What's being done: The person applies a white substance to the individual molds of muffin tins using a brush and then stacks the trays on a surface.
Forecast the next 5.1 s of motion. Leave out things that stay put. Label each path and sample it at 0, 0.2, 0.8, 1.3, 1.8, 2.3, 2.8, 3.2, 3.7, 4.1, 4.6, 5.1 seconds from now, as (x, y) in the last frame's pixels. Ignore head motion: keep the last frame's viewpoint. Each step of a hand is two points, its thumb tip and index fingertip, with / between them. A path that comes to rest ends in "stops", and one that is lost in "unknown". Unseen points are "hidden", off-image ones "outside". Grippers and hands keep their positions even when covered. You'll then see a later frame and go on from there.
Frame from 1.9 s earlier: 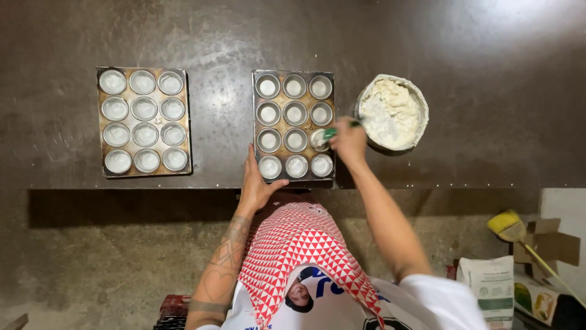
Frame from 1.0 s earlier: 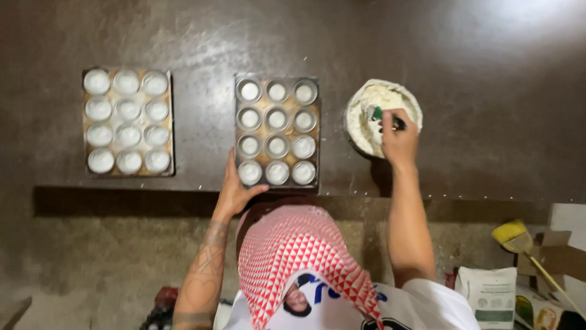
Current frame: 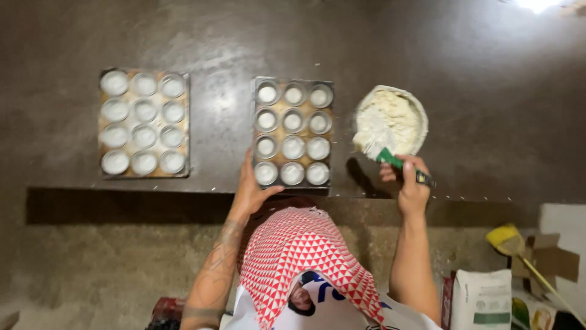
green-handled pastry brush: (389, 159) (399, 123) (304, 159) (285, 138) (409, 124) (380, 130) (317, 110) (405, 155) (393, 120) (315, 139) (348, 131) (425, 129)
left hand: (282, 189)/(247, 148) (279, 191)/(243, 150) (278, 191)/(241, 151) (280, 190)/(245, 150) (271, 189)/(236, 149) (271, 191)/(238, 150) (273, 191)/(236, 152) (276, 190)/(243, 148) (273, 190)/(239, 148) (275, 191)/(238, 151) (280, 190)/(245, 149) (276, 187)/(242, 146)
right hand: (408, 161)/(398, 156) (405, 123)/(402, 123) (334, 182)/(307, 165) (297, 124)/(288, 130) (418, 121)/(412, 122) (387, 136)/(385, 129) (314, 100)/(321, 111) (419, 158)/(415, 152) (393, 118)/(394, 116) (341, 160)/(314, 146) (371, 137)/(355, 132) (429, 128)/(429, 128)

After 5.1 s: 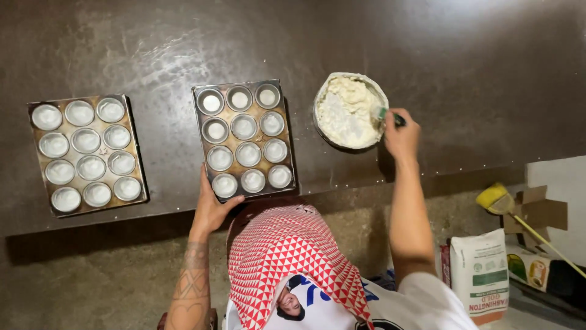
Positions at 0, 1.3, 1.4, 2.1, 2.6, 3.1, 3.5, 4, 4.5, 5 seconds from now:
green-handled pastry brush: (386, 116) (348, 142) (369, 136) (306, 116) (304, 96) (375, 122) (292, 127) (262, 86) (380, 121) (281, 130)
right hand: (390, 113)/(390, 113) (360, 138)/(354, 137) (376, 132)/(371, 133) (329, 138)/(306, 122) (326, 94)/(309, 93) (372, 117)/(376, 116) (307, 146)/(292, 132) (269, 69)/(261, 78) (385, 117)/(386, 118) (296, 147)/(284, 130)

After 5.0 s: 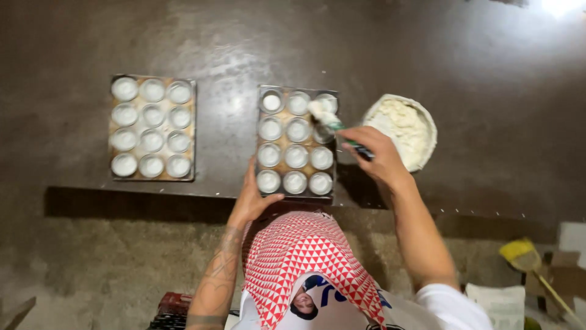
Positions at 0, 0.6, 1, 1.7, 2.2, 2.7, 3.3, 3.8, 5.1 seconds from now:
green-handled pastry brush: (339, 131) (300, 94) (333, 166) (371, 161) (390, 156) (382, 158) (373, 165) (438, 152) (365, 165)
12-cup metal muffin tin: (297, 142) (297, 142) (297, 142) (306, 140) (166, 114) (160, 113) (153, 113) (139, 106) (139, 106)
12-cup metal muffin tin: (153, 127) (153, 127) (153, 127) (153, 127) (153, 127) (153, 127) (154, 121) (149, 110) (149, 110)
left hand: (283, 198)/(252, 155) (285, 195)/(251, 154) (276, 190)/(247, 161) (270, 178)/(269, 167) (209, 152)/(200, 147) (212, 149)/(198, 150) (161, 159)/(152, 157) (283, 188)/(250, 153) (300, 180)/(264, 132)
right hand: (349, 150)/(342, 131) (315, 84)/(303, 89) (359, 168)/(342, 164) (399, 165)/(378, 155) (421, 165)/(398, 151) (412, 164)/(391, 153) (393, 175)/(381, 163) (447, 150)/(442, 152) (387, 165)/(370, 163)

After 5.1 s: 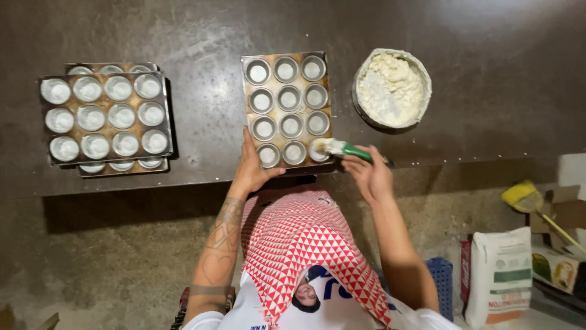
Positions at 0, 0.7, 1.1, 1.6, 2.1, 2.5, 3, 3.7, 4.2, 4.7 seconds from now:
green-handled pastry brush: (351, 150) (412, 123) (295, 169) (374, 154) (417, 116) (290, 166) (283, 142) (420, 115) (318, 139) (383, 129)
left hand: (284, 172)/(241, 126) (279, 174)/(238, 127) (276, 175)/(235, 131) (276, 173)/(236, 129) (275, 170)/(241, 129) (272, 173)/(237, 133) (271, 170)/(241, 133) (267, 170)/(228, 133) (267, 173)/(225, 137) (272, 170)/(232, 134)
right hand: (373, 148)/(356, 147) (411, 125)/(413, 120) (307, 184)/(299, 178) (388, 156)/(381, 149) (415, 106)/(420, 106) (319, 183)/(290, 174) (293, 128)/(281, 136) (417, 106)/(418, 109) (338, 156)/(318, 145) (400, 132)/(390, 126)

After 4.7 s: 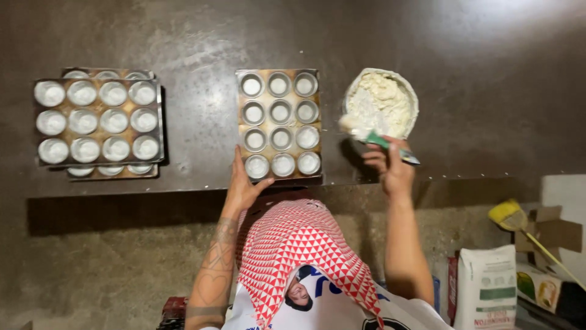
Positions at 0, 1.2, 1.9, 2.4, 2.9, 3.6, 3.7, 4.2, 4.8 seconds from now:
green-handled pastry brush: (378, 141) (297, 132) (410, 125) (270, 154) (325, 139) (394, 125) (358, 129) (322, 107) (397, 105)
right hand: (394, 144)/(385, 138) (294, 120)/(292, 127) (406, 117)/(407, 117) (287, 168)/(274, 162) (344, 139)/(329, 136) (396, 123)/(394, 123) (365, 139)/(363, 129) (335, 92)/(321, 99) (401, 100)/(403, 100)

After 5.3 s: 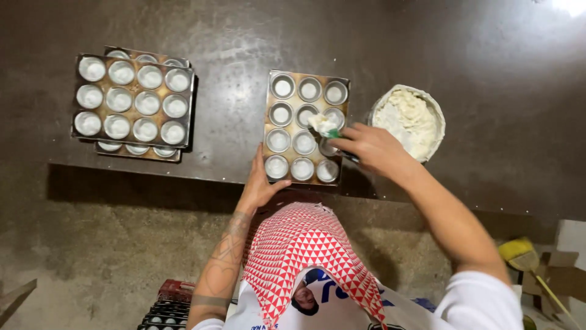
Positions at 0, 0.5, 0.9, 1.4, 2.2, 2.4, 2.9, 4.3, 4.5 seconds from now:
green-handled pastry brush: (335, 136) (355, 122) (445, 127) (361, 140) (364, 126) (435, 135) (389, 121) (381, 119) (328, 101)
right hand: (356, 154)/(333, 140) (376, 125)/(359, 120) (451, 126)/(446, 126) (366, 159)/(362, 145) (384, 133)/(372, 125) (441, 137)/(437, 137) (395, 140)/(392, 124) (390, 138)/(386, 120) (345, 118)/(327, 107)

